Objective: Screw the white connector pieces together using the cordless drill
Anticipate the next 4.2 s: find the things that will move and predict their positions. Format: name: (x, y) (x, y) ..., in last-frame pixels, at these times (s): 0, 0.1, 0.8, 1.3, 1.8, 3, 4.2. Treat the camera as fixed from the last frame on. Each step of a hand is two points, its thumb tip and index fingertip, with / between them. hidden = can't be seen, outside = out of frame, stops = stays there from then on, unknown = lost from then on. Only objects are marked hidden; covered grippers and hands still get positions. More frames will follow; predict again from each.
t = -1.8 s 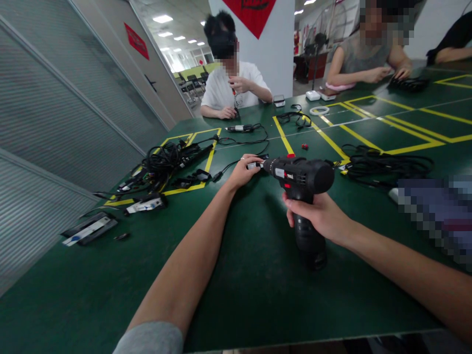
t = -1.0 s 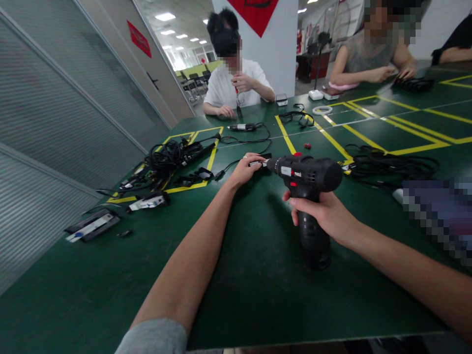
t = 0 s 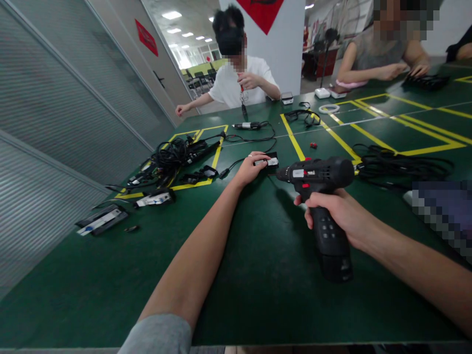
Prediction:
right hand: (303, 202)/(301, 202) (304, 202)/(301, 202) (304, 202)/(301, 200) (305, 200)/(303, 198) (299, 205)/(300, 204) (291, 197)/(291, 195) (292, 205)/(296, 202)

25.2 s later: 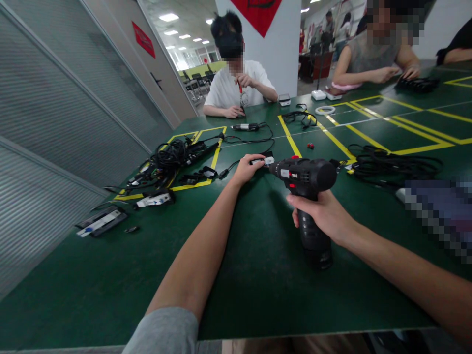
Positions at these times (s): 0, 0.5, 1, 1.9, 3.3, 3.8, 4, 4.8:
black cordless drill: (309, 194) (308, 194) (309, 194) (309, 194) (282, 224) (282, 236) stops
left hand: (263, 163)/(265, 158) (263, 163)/(265, 158) (263, 162)/(265, 158) (263, 162)/(265, 158) (266, 168)/(268, 157) (264, 159)/(263, 146) (267, 161)/(269, 149) (262, 166)/(260, 153)
right hand: (285, 199)/(291, 201) (285, 199)/(289, 201) (285, 199)/(290, 202) (285, 199)/(289, 202) (278, 245)/(277, 201) (261, 182)/(266, 168) (264, 165)/(267, 140) (274, 157)/(267, 153)

